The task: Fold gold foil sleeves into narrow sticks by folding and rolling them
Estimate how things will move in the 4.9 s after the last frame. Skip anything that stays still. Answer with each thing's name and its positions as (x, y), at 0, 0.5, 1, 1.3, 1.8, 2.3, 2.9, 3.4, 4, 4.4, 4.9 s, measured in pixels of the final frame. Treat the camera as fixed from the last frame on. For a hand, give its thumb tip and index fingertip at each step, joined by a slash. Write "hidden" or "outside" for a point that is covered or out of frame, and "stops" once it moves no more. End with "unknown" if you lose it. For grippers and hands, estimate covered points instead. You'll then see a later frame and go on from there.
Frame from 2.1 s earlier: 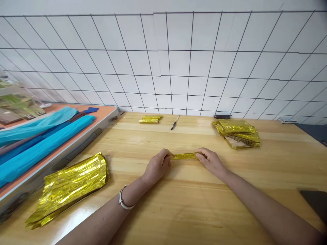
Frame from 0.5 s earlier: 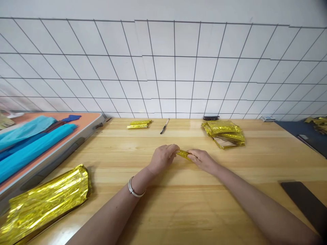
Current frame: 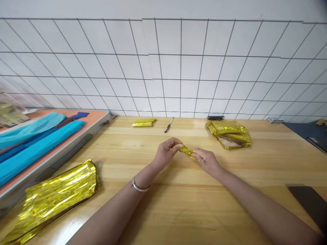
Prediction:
folded gold foil strip: (188, 152) (187, 151) (188, 153) (188, 157) (193, 141) (198, 149) (195, 149) (194, 152) (195, 154) (196, 156) (192, 156)
left hand: (182, 146)/(182, 146) (182, 141)/(186, 142) (184, 151)/(186, 153) (185, 159)/(183, 161) (189, 148)/(189, 154) (196, 154)/(198, 160) (194, 155)/(196, 157) (194, 156)/(196, 160) (191, 158)/(194, 162) (192, 159)/(195, 161) (193, 152)/(193, 158)
right hand: (193, 155)/(193, 160) (191, 154)/(191, 160) (194, 156)/(192, 158) (193, 159)/(192, 161) (197, 145)/(198, 135) (200, 147)/(195, 143) (203, 146)/(204, 147) (198, 152)/(200, 154) (199, 155)/(200, 152) (199, 156)/(199, 158) (198, 153)/(198, 152)

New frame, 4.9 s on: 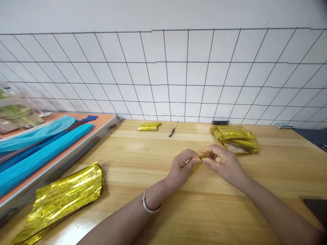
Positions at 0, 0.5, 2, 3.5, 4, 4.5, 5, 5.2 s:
folded gold foil strip: (198, 163) (198, 165) (186, 160) (203, 154) (204, 155) (197, 148) (195, 150) (195, 156)
left hand: (199, 159)/(199, 164) (199, 158)/(199, 162) (180, 141)/(178, 149) (200, 163)/(196, 167) (195, 160)/(194, 164) (186, 149)/(186, 151) (184, 149)/(184, 150) (191, 155)/(191, 156)
right hand: (204, 159)/(204, 158) (206, 159)/(206, 163) (192, 169)/(200, 176) (208, 151)/(207, 157) (216, 145)/(212, 146) (214, 148)/(212, 148) (205, 155)/(203, 148) (200, 158)/(198, 155)

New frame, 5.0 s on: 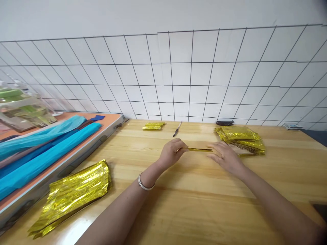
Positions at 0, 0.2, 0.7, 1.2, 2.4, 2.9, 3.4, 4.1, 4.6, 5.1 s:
folded gold foil strip: (198, 150) (198, 156) (198, 154) (192, 155) (193, 155) (195, 149) (195, 149) (194, 151) (197, 148) (196, 150)
left hand: (188, 149)/(188, 150) (194, 155)/(194, 156) (189, 150)/(188, 152) (185, 141)/(188, 142) (191, 148)/(191, 146) (185, 143)/(185, 143) (183, 148)/(182, 148) (184, 149)/(181, 149) (185, 147)/(186, 147) (188, 151)/(187, 146)
right hand: (209, 155)/(207, 148) (204, 158)/(201, 155) (208, 156)/(209, 161) (193, 165)/(194, 171) (195, 163)/(196, 171) (205, 154)/(203, 157) (208, 152)/(208, 154) (209, 155)/(206, 152) (210, 152)/(209, 145) (209, 153)/(207, 145)

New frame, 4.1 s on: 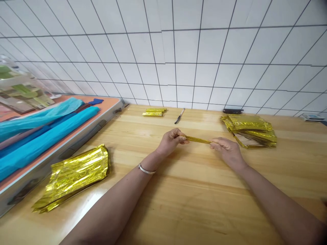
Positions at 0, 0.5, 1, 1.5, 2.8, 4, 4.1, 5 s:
left hand: (186, 137)/(183, 137) (187, 136)/(189, 136) (190, 139)/(189, 135) (191, 139)/(186, 140) (187, 149)/(191, 149) (184, 143)/(185, 144) stops
right hand: (213, 146)/(210, 142) (215, 142)/(214, 134) (214, 143)/(212, 135) (214, 142)/(212, 136) (210, 150)/(206, 150) (211, 147)/(213, 152) stops

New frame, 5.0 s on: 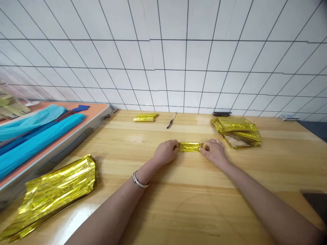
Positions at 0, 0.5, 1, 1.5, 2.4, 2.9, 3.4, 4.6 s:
left hand: (176, 148)/(176, 150) (177, 154)/(178, 154) (179, 149)/(177, 152) (179, 147)/(177, 149) (193, 158)/(192, 156) (195, 164)/(193, 157) (191, 165)/(192, 154) (187, 153)/(186, 152)
right hand: (201, 148)/(206, 152) (202, 154)/(204, 153) (204, 149)/(206, 152) (203, 148)/(207, 152) (206, 149)/(207, 148) (196, 163)/(192, 152) (190, 161)/(191, 151) (185, 181)/(187, 167)

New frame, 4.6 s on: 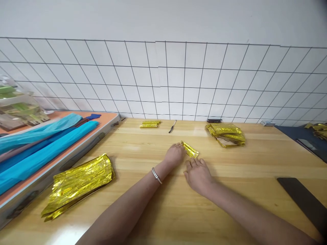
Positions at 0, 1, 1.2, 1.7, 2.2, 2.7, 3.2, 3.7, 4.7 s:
folded gold foil strip: (190, 150) (189, 152) (190, 154) (190, 156) stops
left hand: (187, 151)/(185, 151) (192, 155)/(189, 150) (192, 158)/(191, 153) (192, 159)/(192, 150) (192, 158)/(192, 148) (190, 157)/(191, 148) stops
right hand: (186, 172)/(187, 162) (196, 165)/(193, 163) (200, 154)/(200, 152) (196, 148)/(196, 145) (195, 147)/(194, 147) (194, 145)/(194, 146) (195, 146)/(193, 147) (196, 150)/(192, 148) (197, 152)/(194, 148)

